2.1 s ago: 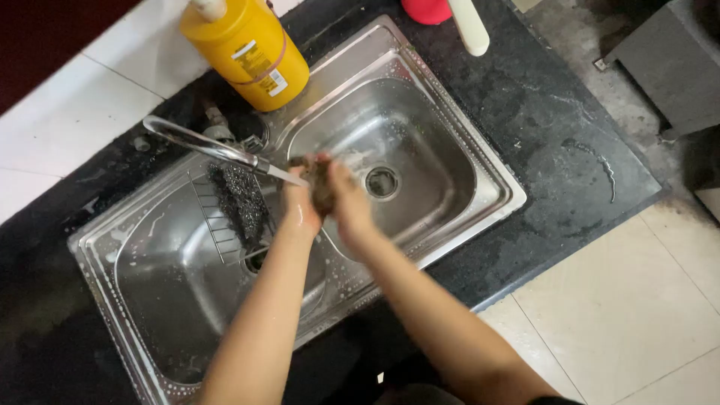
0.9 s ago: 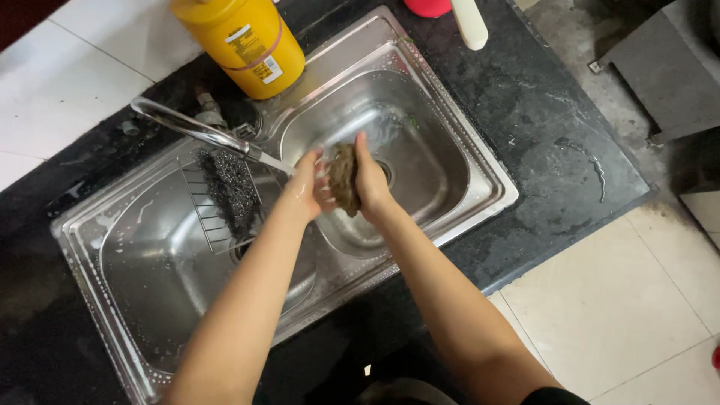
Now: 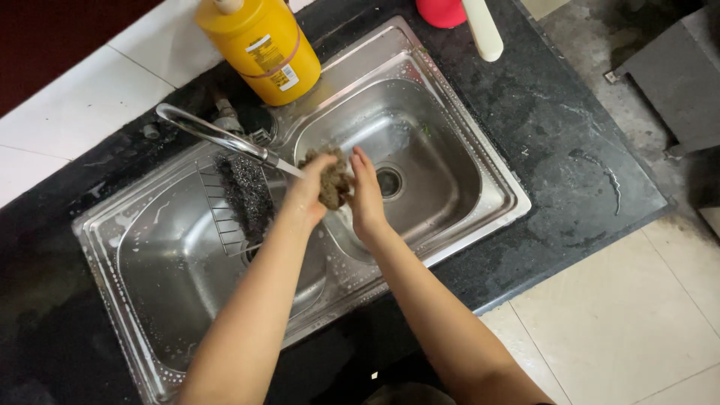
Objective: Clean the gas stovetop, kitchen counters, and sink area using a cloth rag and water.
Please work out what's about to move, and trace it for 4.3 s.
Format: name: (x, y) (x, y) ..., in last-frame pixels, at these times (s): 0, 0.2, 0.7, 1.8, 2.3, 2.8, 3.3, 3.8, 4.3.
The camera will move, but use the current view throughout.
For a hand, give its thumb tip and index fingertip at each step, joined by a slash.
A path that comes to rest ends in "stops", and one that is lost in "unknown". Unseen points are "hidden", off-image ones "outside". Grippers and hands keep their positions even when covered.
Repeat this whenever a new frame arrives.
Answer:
brown mesh scrubber: (331, 179) (323, 167) (306, 184) (167, 187) (135, 168) stops
curved chrome faucet spout: (208, 130) (208, 130) (208, 130) (149, 142) stops
wire rack with steel scourer: (238, 202) (238, 202) (238, 202) (191, 157) stops
round metal drain stopper: hidden hidden hidden hidden hidden (271, 173) (265, 255) (261, 255) (250, 258)
left hand: (336, 155)/(333, 157) (334, 131)/(330, 151) (296, 144)/(294, 163) (134, 200)/(137, 197) (132, 215)/(145, 209) (176, 218)/(183, 223) (189, 262)/(200, 253) (197, 303)/(199, 292) (192, 301)/(195, 290)
right hand: (355, 152)/(357, 143) (339, 154)/(330, 143) (323, 146)/(314, 121) (264, 147)/(244, 119) (259, 147)/(249, 115) (284, 180)/(280, 169) (273, 255)/(280, 252) (275, 255)/(283, 248) (251, 286)/(241, 271)

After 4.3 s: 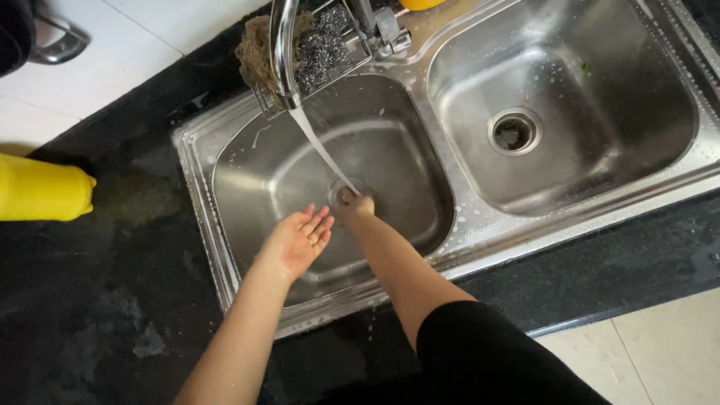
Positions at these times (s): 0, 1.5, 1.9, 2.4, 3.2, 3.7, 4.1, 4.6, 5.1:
left hand: (308, 216)/(310, 206) (319, 123)/(330, 120) (329, 200)/(323, 187) outside/(285, 392) outside outside outside outside unknown
right hand: (347, 223)/(336, 207) (347, 162)/(342, 149) (383, 164)/(392, 154) (350, 271)/(331, 253) outside outside outside outside outside

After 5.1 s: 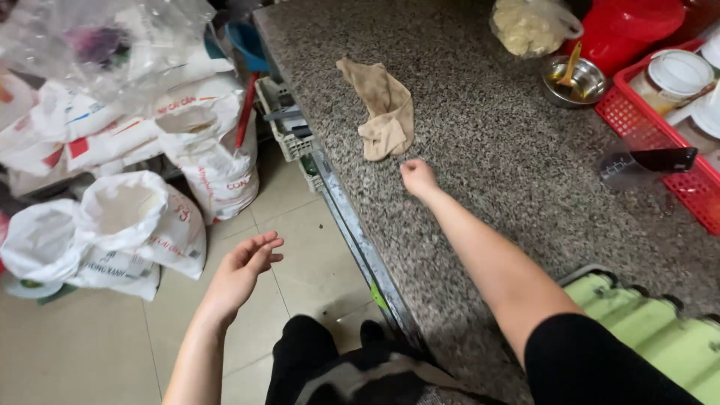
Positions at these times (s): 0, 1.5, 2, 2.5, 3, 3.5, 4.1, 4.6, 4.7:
beige cloth rag: (381, 108) outside outside outside hidden hidden hidden hidden hidden
left hand: (267, 248)/(273, 235) outside outside outside unknown
right hand: (399, 166)/(406, 165) outside outside outside unknown

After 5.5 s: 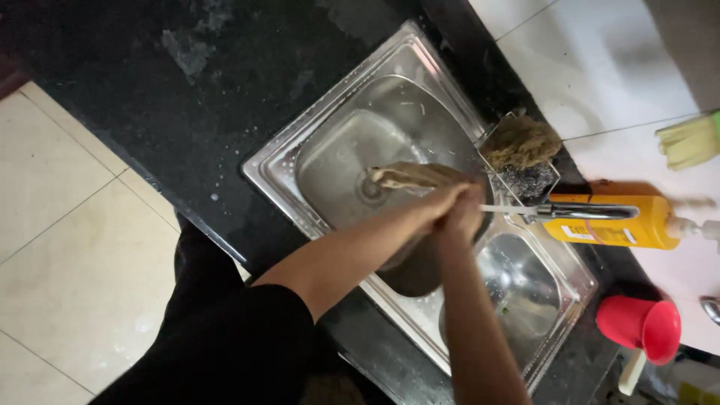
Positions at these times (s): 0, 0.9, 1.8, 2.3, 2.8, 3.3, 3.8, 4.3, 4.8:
beige cloth rag: (419, 177) (416, 168) (438, 194) (419, 197) (403, 182) (423, 208) (433, 199) (424, 197) (423, 221)
left hand: (458, 177)/(463, 192) (446, 170)/(457, 172) (429, 213)/(425, 209) (435, 173)/(442, 182) (449, 192)/(452, 198) (428, 161)/(452, 195) (445, 186)/(433, 191) (428, 184)/(416, 193) (425, 188)/(420, 196)
right hand: (471, 193)/(457, 198) (408, 195)/(425, 190) (481, 185)/(442, 195) (459, 183)/(443, 192) (442, 196)/(447, 180) (434, 198)/(439, 202) (460, 176)/(458, 189) (439, 210)/(438, 194) (422, 247)/(438, 224)

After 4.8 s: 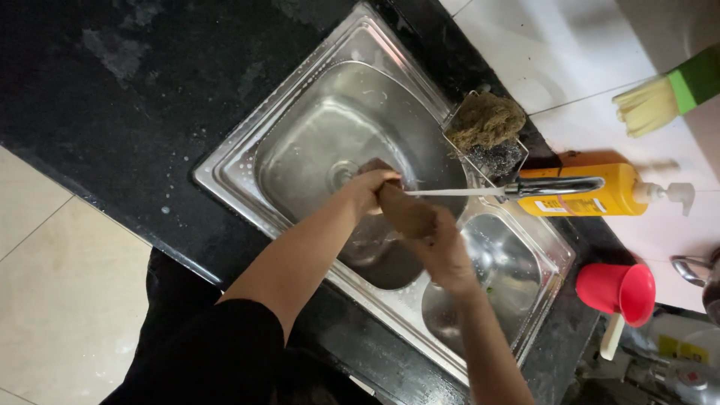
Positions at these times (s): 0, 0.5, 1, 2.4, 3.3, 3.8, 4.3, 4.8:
beige cloth rag: (403, 208) (415, 213) (424, 199) (401, 211) (435, 198) (433, 185) (429, 162) (407, 191)
left hand: (402, 174)/(399, 183) (427, 194)/(433, 214) (446, 218)/(431, 217) (417, 173)/(410, 196) (454, 224)/(449, 224) (440, 194)/(425, 197) (458, 176)/(451, 184) (431, 185)/(424, 193)
right hand: (403, 235)/(418, 209) (439, 178)/(416, 184) (411, 165)/(419, 178) (394, 226)/(413, 212) (421, 175)/(429, 178) (427, 156)/(437, 166) (510, 200)/(515, 198) (506, 190)/(501, 188)

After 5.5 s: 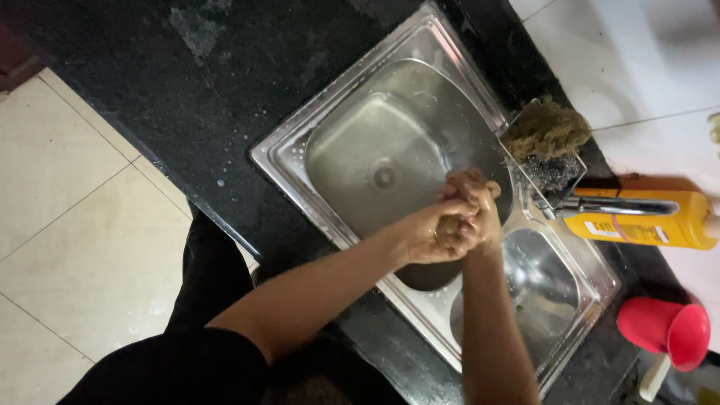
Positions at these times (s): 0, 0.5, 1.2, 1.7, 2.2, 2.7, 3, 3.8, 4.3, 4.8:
beige cloth rag: (459, 211) (443, 204) (448, 213) (379, 195) outside outside hidden hidden hidden hidden
left hand: (473, 209)/(474, 215) (461, 227)/(450, 228) (438, 197)/(434, 195) (352, 165)/(351, 163) outside unknown
right hand: (472, 192)/(465, 186) (442, 158)/(449, 176) (467, 203)/(453, 197) (427, 184)/(408, 171) outside outside unknown

